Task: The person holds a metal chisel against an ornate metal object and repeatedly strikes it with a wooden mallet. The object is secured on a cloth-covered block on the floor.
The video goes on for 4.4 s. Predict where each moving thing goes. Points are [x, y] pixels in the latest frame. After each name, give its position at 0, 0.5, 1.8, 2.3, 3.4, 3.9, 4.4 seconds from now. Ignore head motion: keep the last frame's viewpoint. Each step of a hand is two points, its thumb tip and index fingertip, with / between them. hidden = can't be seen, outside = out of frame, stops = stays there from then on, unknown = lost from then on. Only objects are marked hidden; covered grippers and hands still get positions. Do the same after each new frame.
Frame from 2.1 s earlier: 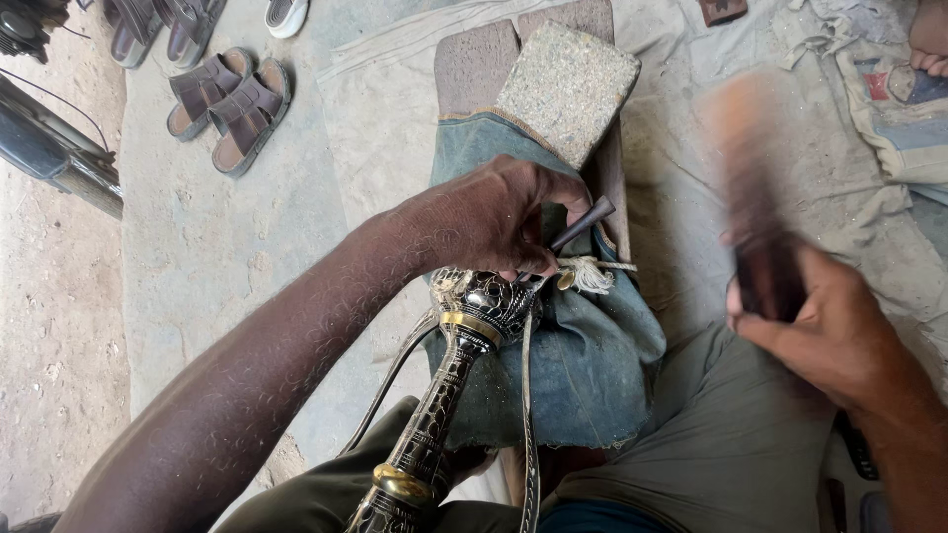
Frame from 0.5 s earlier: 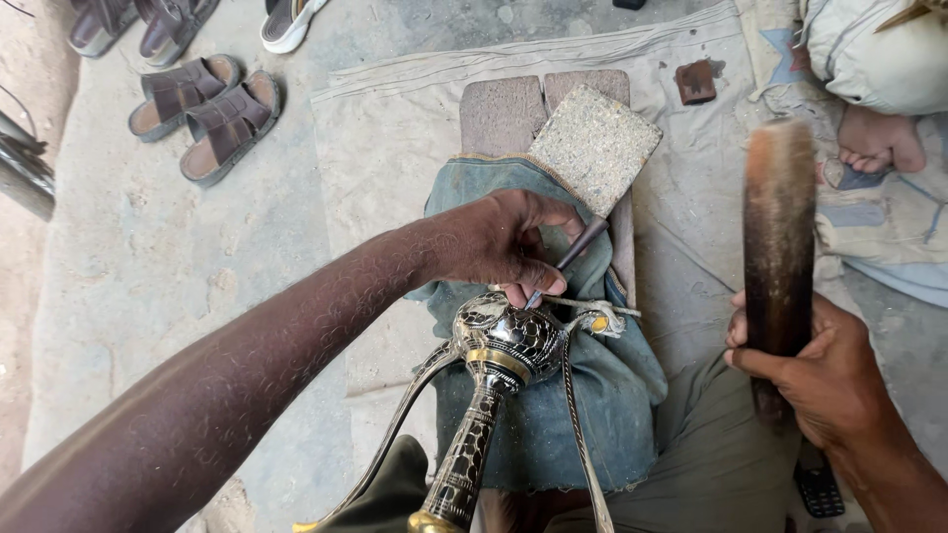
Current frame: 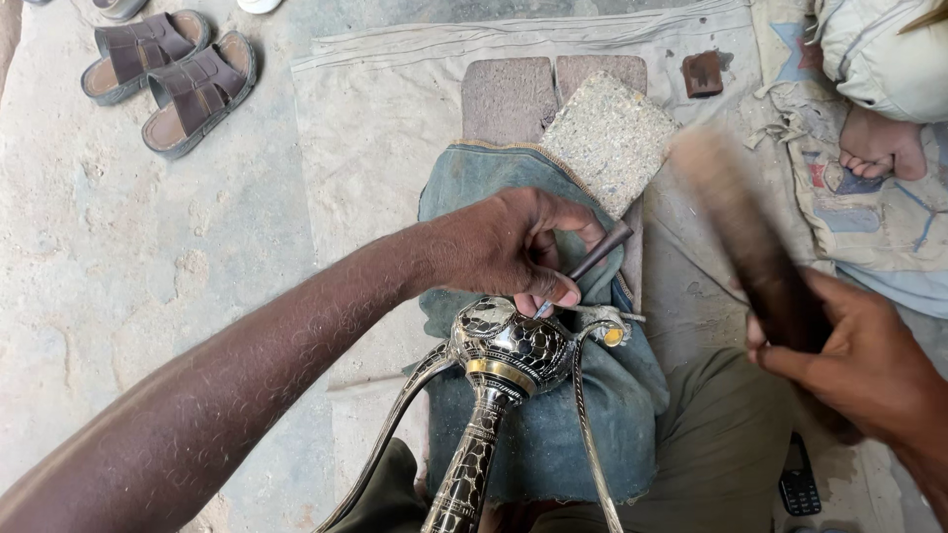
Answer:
metal chisel: [585, 266] [585, 267] [586, 268] [581, 267] [575, 262] [572, 258] [565, 257]
wooden mallet stick: [764, 278] [791, 275] [857, 249] [791, 275] [797, 272] [757, 279] [779, 252]
left hand: [575, 299]/[600, 252] [572, 299]/[601, 241] [568, 300]/[600, 236] [565, 300]/[599, 237] [562, 294]/[594, 235] [558, 293]/[589, 235] [555, 295]/[570, 253]
right hand: [761, 357]/[747, 302] [766, 353]/[769, 304] [778, 355]/[775, 296] [773, 363]/[765, 308] [788, 363]/[780, 319] [785, 363]/[771, 314] [759, 339]/[746, 286]

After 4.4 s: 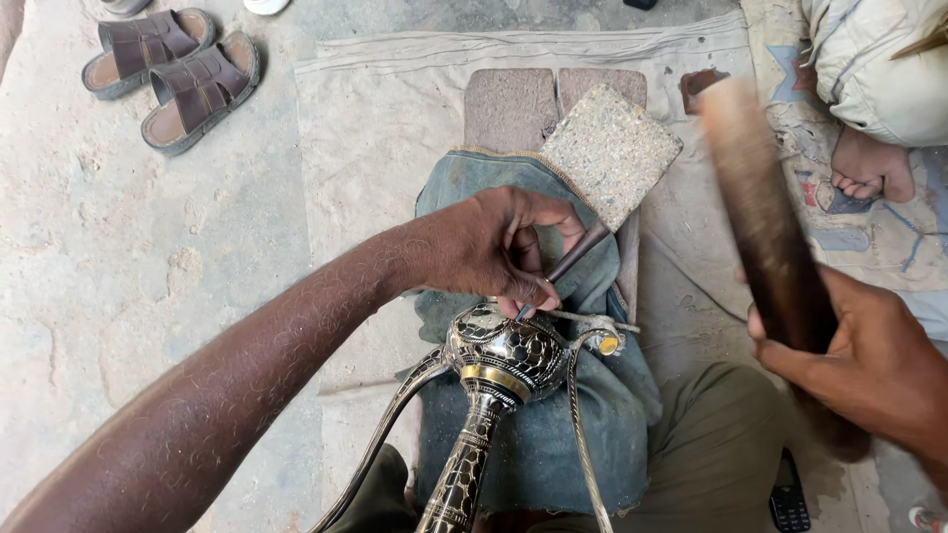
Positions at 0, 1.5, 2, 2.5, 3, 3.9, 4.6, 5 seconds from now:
metal chisel: [566, 264] [584, 245] [574, 268] [565, 290] [584, 272] [595, 291] stops
wooden mallet stick: [776, 266] [657, 337] [650, 335] [642, 335] [690, 337] [638, 320] [686, 306] [675, 320]
left hand: [555, 301]/[572, 260] [552, 248]/[596, 242] [569, 285]/[538, 295] [577, 304]/[579, 301] [578, 302]/[554, 296] [578, 317]/[611, 267] [578, 323]/[600, 262] [578, 326]/[600, 273]
right hand: [754, 351]/[742, 298] [626, 365]/[639, 353] [621, 364]/[635, 354] [614, 366]/[628, 353] [657, 371]/[672, 347] [652, 391]/[660, 363] [675, 396]/[675, 354] [666, 403]/[663, 363]

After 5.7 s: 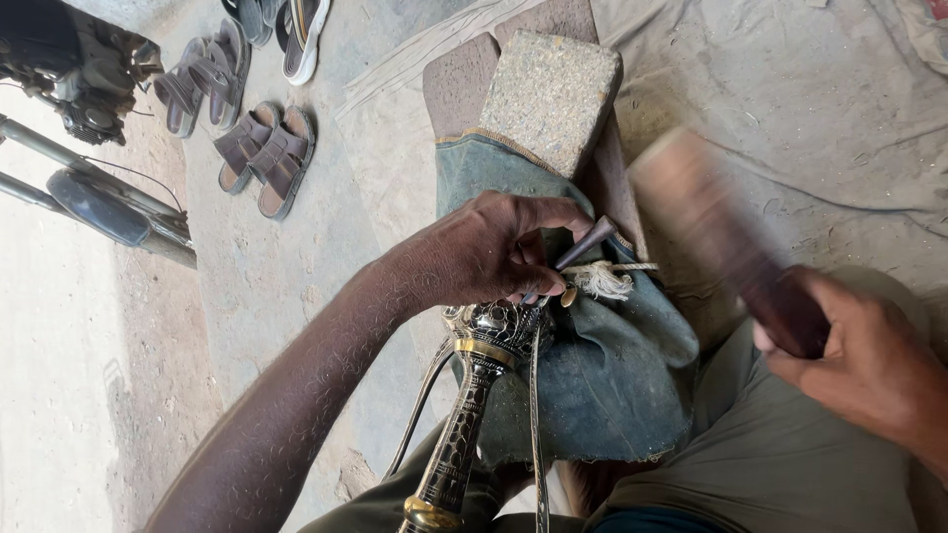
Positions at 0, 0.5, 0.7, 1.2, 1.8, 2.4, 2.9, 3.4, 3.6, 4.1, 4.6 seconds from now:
metal chisel: [576, 252] [549, 245] [519, 250] [538, 250] [537, 254] [540, 259] [544, 258] [445, 270] [491, 305] [507, 319] [508, 326]
wooden mallet stick: [736, 249] [859, 256] [840, 243] [749, 196] [727, 212] [745, 238] [842, 155] [822, 408] [830, 418] outside [651, 305]
left hand: [563, 292]/[584, 238] [551, 270]/[550, 246] [534, 282]/[507, 265] [544, 287]/[538, 239] [544, 288]/[543, 233] [544, 290]/[548, 241] [546, 290]/[547, 249] [464, 315]/[459, 278] [497, 342]/[501, 296] [512, 354]/[505, 304] [515, 351]/[519, 294]
right hand: [761, 354]/[756, 306] [773, 334]/[797, 289] [794, 321]/[810, 286] [811, 284]/[779, 186] [803, 292]/[773, 194] [817, 305]/[780, 217] [818, 299]/[829, 201] [795, 452]/[816, 414] [796, 470]/[808, 430] [836, 471]/[874, 423] [744, 398]/[768, 355]

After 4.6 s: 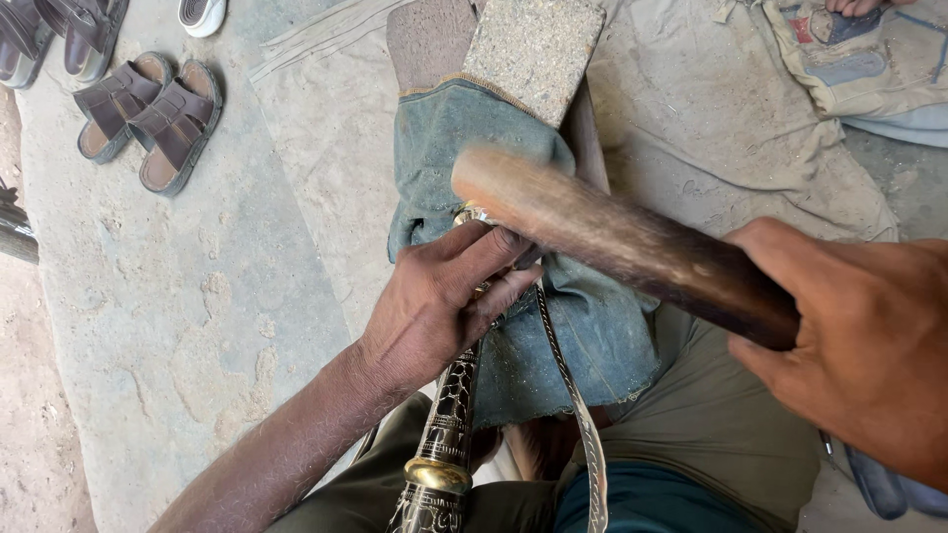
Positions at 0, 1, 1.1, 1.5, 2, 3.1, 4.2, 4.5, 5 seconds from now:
metal chisel: [526, 258] [524, 261] [500, 244] [543, 276] [549, 293] [557, 302] [509, 249] [513, 240] [513, 232]
wooden mallet stick: [637, 247] [615, 239] [751, 196] [851, 229] [698, 330] [787, 347] [808, 196] [728, 219] [819, 122]
left hand: [533, 282]/[538, 226] [526, 283]/[532, 242] [518, 282]/[513, 246] [537, 310]/[558, 254] [538, 323]/[565, 270] [536, 328]/[580, 281] [515, 279]/[508, 226] [520, 275]/[512, 214] [518, 273]/[509, 207]
right hand: [719, 317]/[739, 276] [711, 342]/[731, 296] [660, 330]/[704, 295] [721, 368]/[756, 327] [711, 422]/[771, 382] [719, 432]/[771, 389] [756, 343]/[782, 278] [774, 325]/[788, 250] [767, 278]/[794, 231]

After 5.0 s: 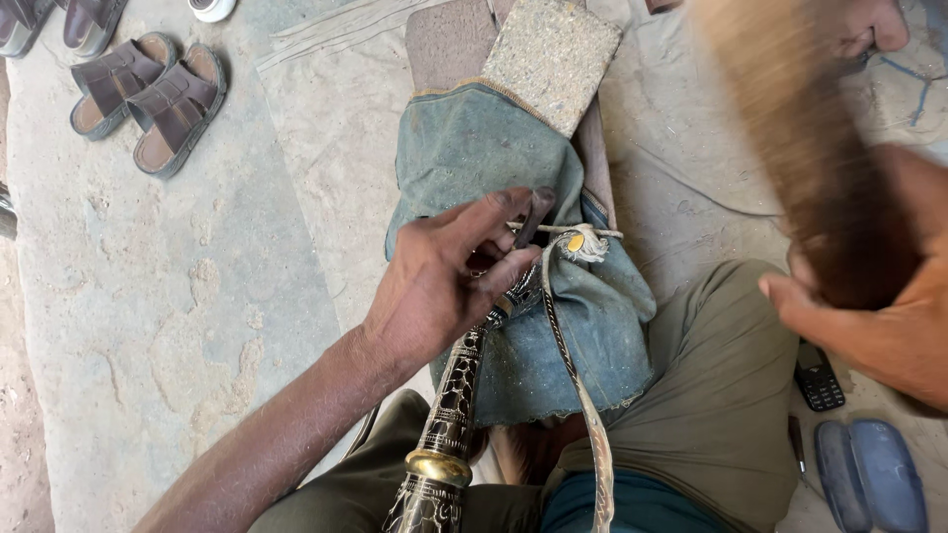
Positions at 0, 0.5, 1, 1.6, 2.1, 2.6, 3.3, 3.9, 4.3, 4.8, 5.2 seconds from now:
metal chisel: [530, 225] [532, 226] [539, 234] [549, 241] [554, 240] [542, 247] [557, 251] [507, 235] [507, 229] [509, 236] [519, 229]
wooden mallet stick: [807, 148] [714, 203] [698, 242] [784, 187] [838, 196] [702, 293] [873, 275] [811, 196] [633, 201] [589, 197] [672, 103]
left hand: [531, 266]/[528, 202] [533, 267]/[534, 200] [541, 265]/[551, 198] [538, 269]/[563, 215] [543, 273]/[569, 211] [542, 275]/[566, 215] [545, 281]/[576, 228] [514, 272]/[509, 207] [512, 264]/[507, 200] [514, 265]/[512, 198] [516, 268]/[517, 204]
right hand: [754, 286]/[782, 244] [748, 310]/[760, 253] [739, 322]/[766, 286] [683, 303]/[716, 263] [709, 307]/[745, 265] [752, 370]/[783, 336] [737, 380]/[772, 349] [721, 323]/[736, 258] [741, 265]/[728, 196] [704, 255]/[693, 200] [652, 221]/[657, 149]

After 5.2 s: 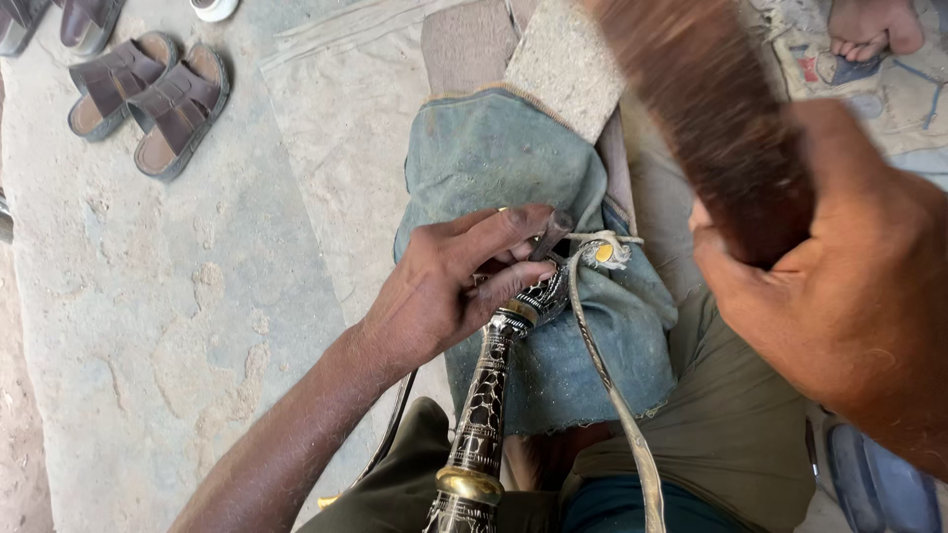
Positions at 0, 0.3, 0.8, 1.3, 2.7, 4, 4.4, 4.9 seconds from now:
metal chisel: [545, 241] [545, 238] [545, 238] [543, 255] [527, 201] [554, 213] stops
wooden mallet stick: [711, 118] [703, 121] [715, 128] [678, 184] [748, 94] [909, 183] [770, 201] [761, 217]
left hand: [542, 282]/[542, 216] [542, 284]/[545, 219] [540, 279]/[551, 212] [537, 289]/[547, 242] [534, 246]/[532, 173] [546, 257]/[560, 189] [548, 254]/[563, 181] [549, 260]/[571, 188]
right hand: [686, 237]/[693, 165] [674, 237]/[688, 165] [674, 230]/[693, 157] [719, 283]/[738, 219] [774, 192]/[785, 86] [820, 276]/[835, 223] [797, 300]/[795, 189] [813, 292]/[828, 238]

